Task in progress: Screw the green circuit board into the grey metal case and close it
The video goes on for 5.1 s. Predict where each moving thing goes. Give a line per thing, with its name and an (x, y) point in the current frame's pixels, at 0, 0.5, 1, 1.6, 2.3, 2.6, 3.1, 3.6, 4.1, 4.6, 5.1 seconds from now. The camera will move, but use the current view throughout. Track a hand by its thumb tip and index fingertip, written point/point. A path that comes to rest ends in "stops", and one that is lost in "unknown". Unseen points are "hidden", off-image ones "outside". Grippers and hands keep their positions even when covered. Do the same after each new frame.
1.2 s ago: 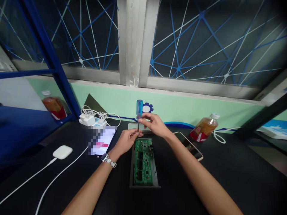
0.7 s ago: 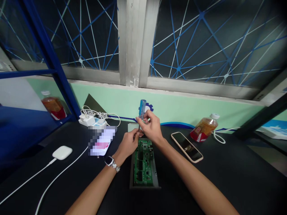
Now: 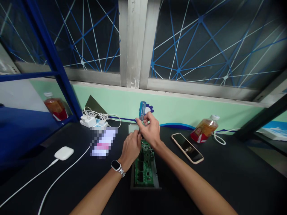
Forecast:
blue-handled screwdriver: (141, 116) (185, 145) (178, 174) (193, 195) stops
grey metal case with green circuit board: (146, 165) (146, 164) (146, 163) (144, 157) (142, 148) (142, 149) (142, 149) (146, 151) (154, 138) (145, 144) (145, 144)
grey metal case cover: (134, 128) (134, 128) (134, 128) (144, 125) (159, 147) (158, 149) (157, 149) (155, 152) (156, 140) (147, 150) (148, 150)
left hand: (140, 135)/(142, 137) (135, 154)/(130, 157) (137, 153)/(133, 154) (136, 145)/(133, 148) (138, 138)/(138, 135) (140, 139)/(139, 136) (140, 140)/(139, 136) (143, 142)/(142, 136) (128, 139)/(129, 137) (125, 141)/(128, 143) (124, 143)/(128, 144)
right hand: (139, 120)/(145, 123) (169, 126)/(174, 129) (164, 154)/(172, 155) (149, 130)/(149, 127) (165, 141)/(160, 144) (164, 143)/(160, 148) (163, 144)/(160, 148) (160, 146)/(155, 145) (161, 153)/(162, 133) (163, 157)/(149, 144) (162, 157)/(150, 143)

